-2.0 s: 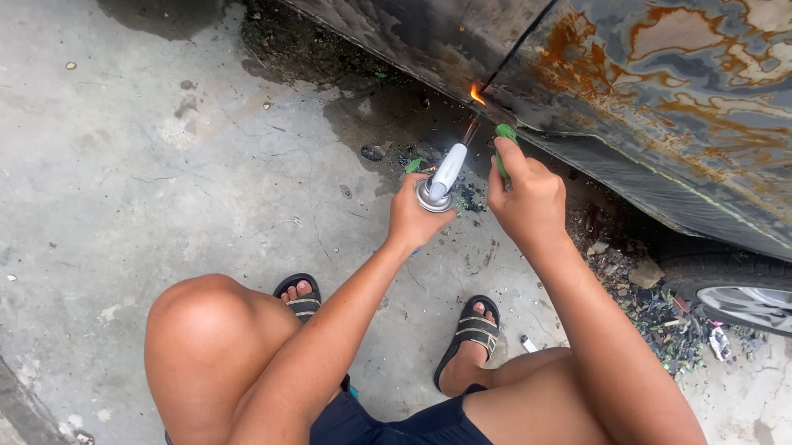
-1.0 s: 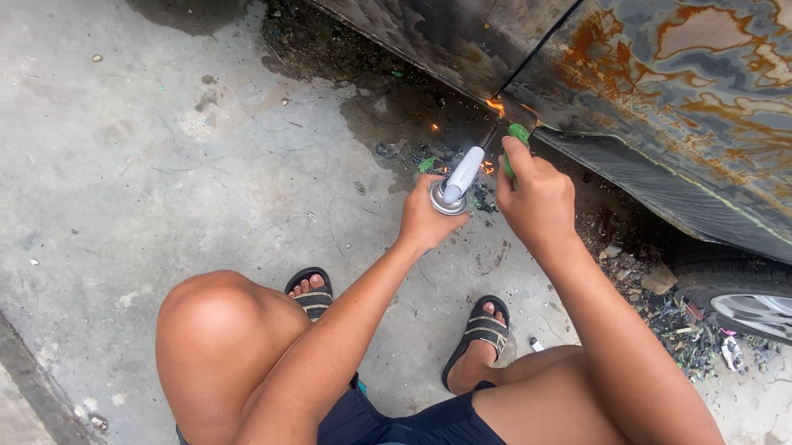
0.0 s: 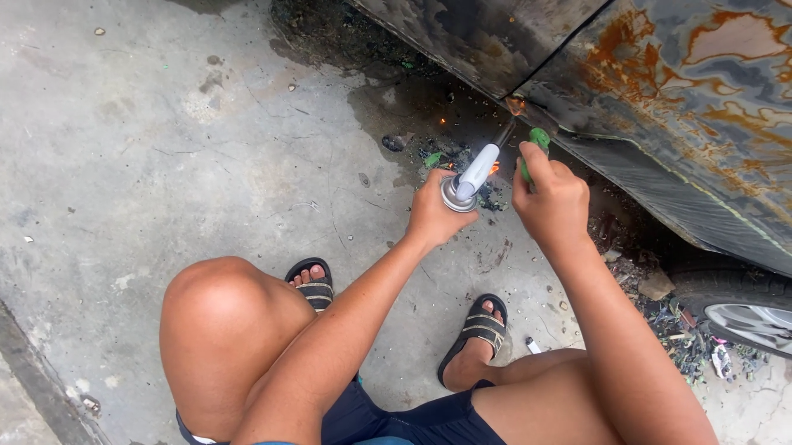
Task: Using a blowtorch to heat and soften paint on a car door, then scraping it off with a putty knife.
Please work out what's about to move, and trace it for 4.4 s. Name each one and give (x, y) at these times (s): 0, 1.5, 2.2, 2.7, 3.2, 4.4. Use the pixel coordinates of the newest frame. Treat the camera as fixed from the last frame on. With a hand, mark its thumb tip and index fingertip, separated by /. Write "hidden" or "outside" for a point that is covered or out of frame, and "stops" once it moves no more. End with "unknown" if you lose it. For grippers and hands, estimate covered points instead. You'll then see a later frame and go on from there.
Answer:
green-handled putty knife: (538, 140) (535, 134) (532, 137) (530, 129) (554, 141) (567, 154)
left hand: (476, 214)/(455, 181) (469, 216)/(450, 181) (470, 217)/(451, 181) (459, 220)/(438, 184) (464, 220)/(445, 183) (475, 222)/(455, 187)
right hand: (525, 165)/(521, 150) (521, 156)/(523, 141) (517, 163)/(513, 150) (527, 144)/(525, 126) (547, 170)/(553, 151) (559, 185)/(561, 168)

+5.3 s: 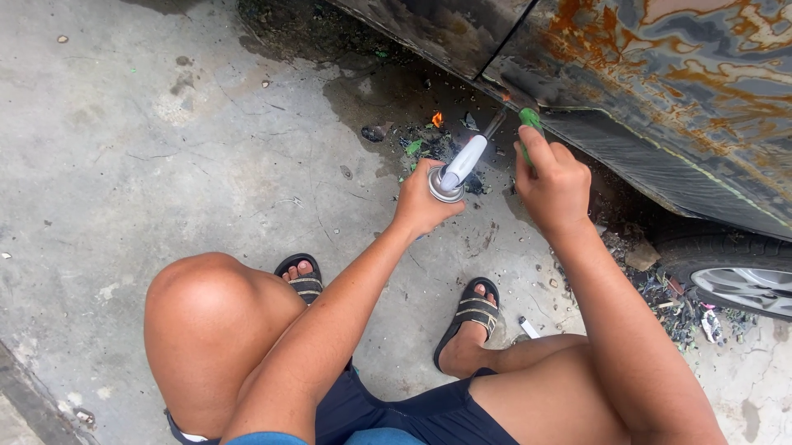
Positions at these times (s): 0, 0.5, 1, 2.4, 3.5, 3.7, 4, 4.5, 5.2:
blowtorch on a blue gas canister: (449, 180) (443, 184) (427, 184) (447, 167) (441, 165) (441, 167) (433, 166) (425, 163) (426, 168)
green-handled putty knife: (530, 120) (535, 106) (546, 168) (544, 130) (541, 139) (526, 135) (527, 142) (521, 134) (549, 146)
left hand: (464, 204)/(444, 170) (455, 210)/(437, 172) (441, 210)/(418, 173) (447, 188)/(442, 152) (442, 188)/(434, 151) (445, 190)/(435, 153) (436, 188)/(428, 153) (430, 187)/(421, 149) (427, 191)/(420, 154)
right hand: (523, 147)/(523, 134) (534, 122)/(543, 103) (560, 174)/(567, 162) (552, 136)/(526, 150) (547, 149)/(522, 163) (529, 144)/(509, 156) (533, 154)/(511, 166) (532, 138)/(510, 154) (553, 170)/(556, 154)

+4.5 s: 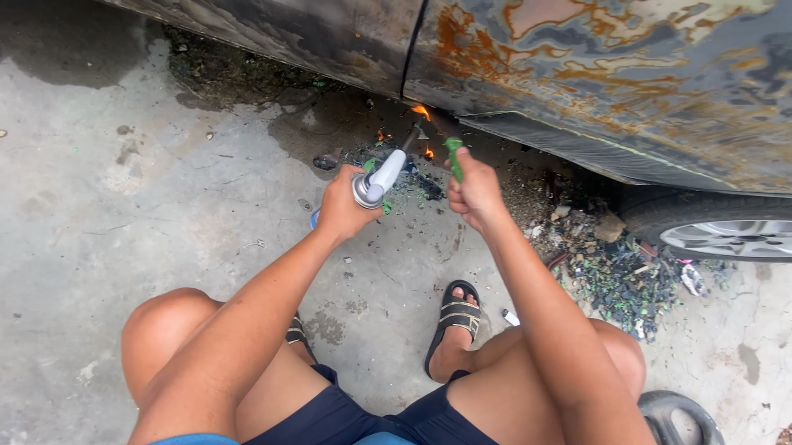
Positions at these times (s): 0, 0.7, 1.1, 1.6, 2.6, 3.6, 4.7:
green-handled putty knife: (453, 146) (474, 157) (462, 150) (466, 150) (456, 143) (468, 151) (451, 187)
left hand: (379, 211)/(363, 176) (376, 217)/(363, 182) (387, 216)/(376, 180) (384, 214)/(372, 178) (379, 217)/(367, 180) (371, 216)/(358, 181) (366, 221)/(350, 184)
right hand: (463, 147)/(448, 165) (480, 180)/(483, 162) (461, 172)/(466, 148) (468, 178)/(464, 158) (454, 167)/(444, 157) (469, 172)/(463, 157) (446, 210)/(453, 189)

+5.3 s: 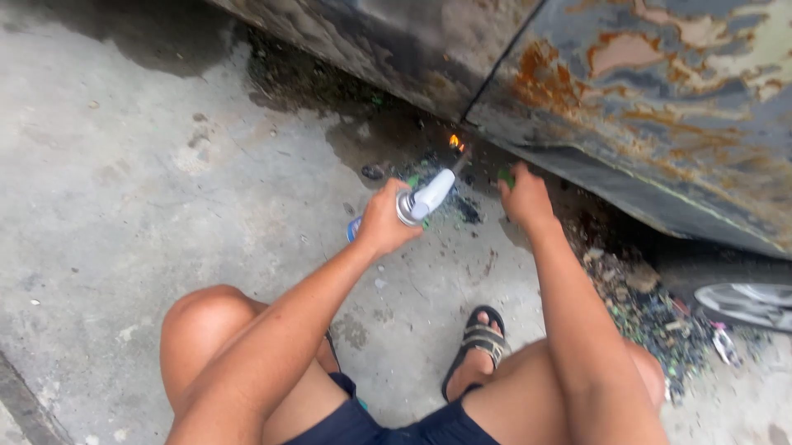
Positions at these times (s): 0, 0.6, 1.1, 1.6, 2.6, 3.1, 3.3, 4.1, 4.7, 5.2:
blowtorch on a blue gas canister: (413, 205) (416, 207) (436, 197) (423, 198) (428, 199) (421, 201) (420, 202) (426, 204) (420, 202) (418, 203)
green-handled putty knife: (505, 176) (518, 204) (556, 184) (515, 165) (499, 160) (490, 158) (505, 164) (512, 170) (504, 164) (485, 149)
left hand: (419, 231)/(407, 192) (420, 233)/(409, 196) (449, 217)/(430, 188) (435, 217)/(420, 188) (441, 218)/(425, 189) (435, 221)/(419, 191) (433, 221)/(416, 193) (438, 224)/(422, 193) (432, 223)/(415, 193) (431, 224)/(414, 194)
right hand: (501, 184)/(511, 176) (523, 212)/(525, 209) (560, 202)/(560, 183) (515, 187)/(518, 168) (497, 182)/(498, 166) (487, 179)/(485, 162) (503, 186)/(504, 168) (505, 192)/(508, 175) (500, 186)/(496, 173) (479, 164)/(477, 158)

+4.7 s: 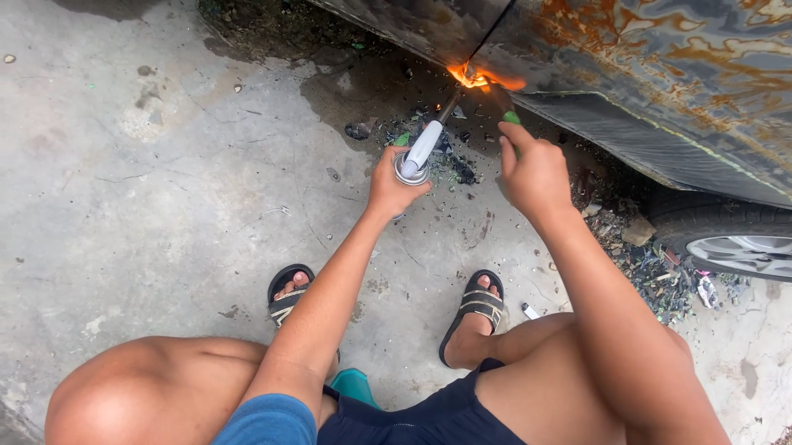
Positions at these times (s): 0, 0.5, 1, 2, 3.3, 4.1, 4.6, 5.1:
green-handled putty knife: (510, 117) (489, 99) (501, 121) (494, 114) (497, 115) (496, 115) (479, 107) (501, 119)
right hand: (505, 143)/(500, 129) (483, 118)/(480, 110) (496, 149)/(492, 138) (485, 140)/(482, 131) (487, 143)/(486, 130) (490, 142)/(488, 130) (469, 125)/(471, 117) (497, 149)/(495, 136)

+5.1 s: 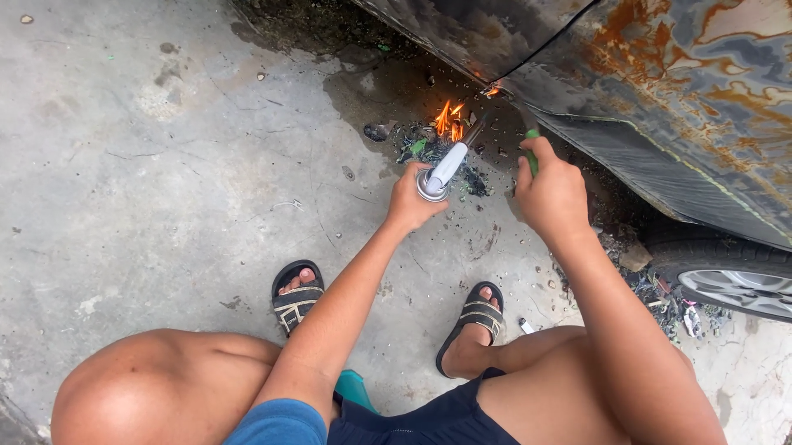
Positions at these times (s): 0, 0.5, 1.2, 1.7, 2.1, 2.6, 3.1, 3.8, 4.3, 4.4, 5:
blowtorch on a blue gas canister: (434, 183) (428, 182) (427, 180) (436, 181) (425, 179) (419, 177) (438, 160) (441, 162) (448, 160) (446, 161) (418, 162)
green-handled putty knife: (532, 136) (508, 136) (505, 130) (543, 165) (515, 128) (548, 195) (558, 182) (549, 170) (559, 159) (554, 158) (535, 170)
left hand: (444, 205)/(430, 172) (440, 205)/(425, 173) (438, 203)/(421, 170) (448, 204)/(432, 171) (438, 202)/(421, 170) (428, 205)/(414, 164) (431, 189)/(433, 144) (436, 183)/(438, 146) (445, 183)/(447, 144) (442, 183)/(444, 145) (417, 189)/(416, 145)
right hand: (525, 164)/(523, 152) (495, 163)/(499, 153) (501, 148)/(503, 136) (538, 186)/(547, 168) (504, 149)/(516, 136) (555, 205)/(562, 193) (573, 194)/(561, 185) (558, 183)/(551, 186) (564, 173)/(559, 176) (552, 176)/(560, 164) (516, 184)/(509, 190)

